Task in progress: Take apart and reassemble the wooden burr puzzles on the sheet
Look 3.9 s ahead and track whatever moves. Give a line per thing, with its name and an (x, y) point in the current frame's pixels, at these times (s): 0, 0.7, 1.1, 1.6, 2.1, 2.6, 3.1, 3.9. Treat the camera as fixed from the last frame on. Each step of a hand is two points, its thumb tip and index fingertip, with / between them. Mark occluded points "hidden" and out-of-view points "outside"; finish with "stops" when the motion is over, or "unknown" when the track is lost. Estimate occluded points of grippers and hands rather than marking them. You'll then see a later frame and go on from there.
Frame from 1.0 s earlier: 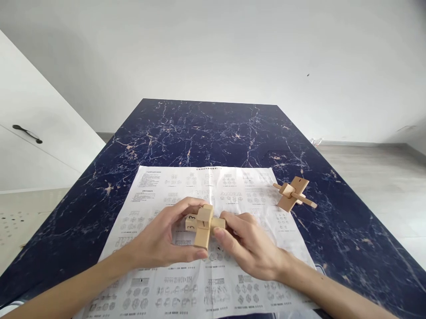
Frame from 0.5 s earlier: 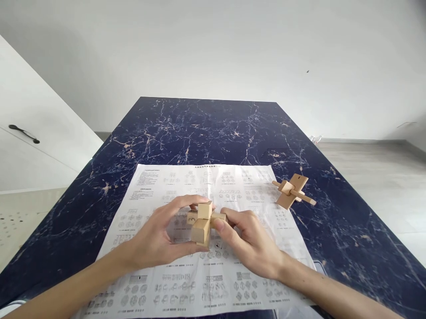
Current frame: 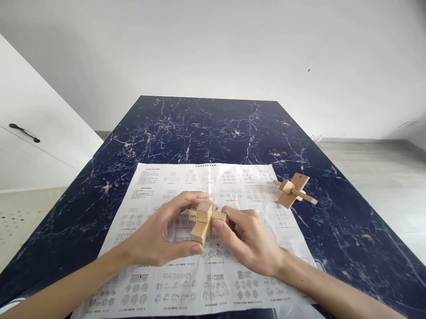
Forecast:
notched wooden puzzle bar: (200, 228) (199, 231) (188, 207) (171, 184) stops
wooden puzzle bar marked 1: (204, 212) (203, 215) (221, 206) (226, 194) (199, 227) (195, 221) (195, 234) (157, 190)
wooden puzzle bar marked 3: (212, 217) (209, 221) (215, 205) (220, 195) (213, 219) (199, 239) (193, 277) (195, 186)
left hand: (205, 253)/(211, 201) (212, 254)/(213, 204) (201, 225)/(197, 189) (187, 198)/(180, 166) (203, 237)/(213, 221) (198, 219)/(198, 222) (197, 219)/(186, 232) (162, 179)/(156, 189)
right hand: (213, 223)/(235, 239) (208, 222)/(231, 241) (227, 200)/(243, 226) (231, 193)/(245, 220) (212, 225)/(234, 238) (208, 249)/(230, 255) (214, 292)/(215, 276) (206, 194)/(214, 197)

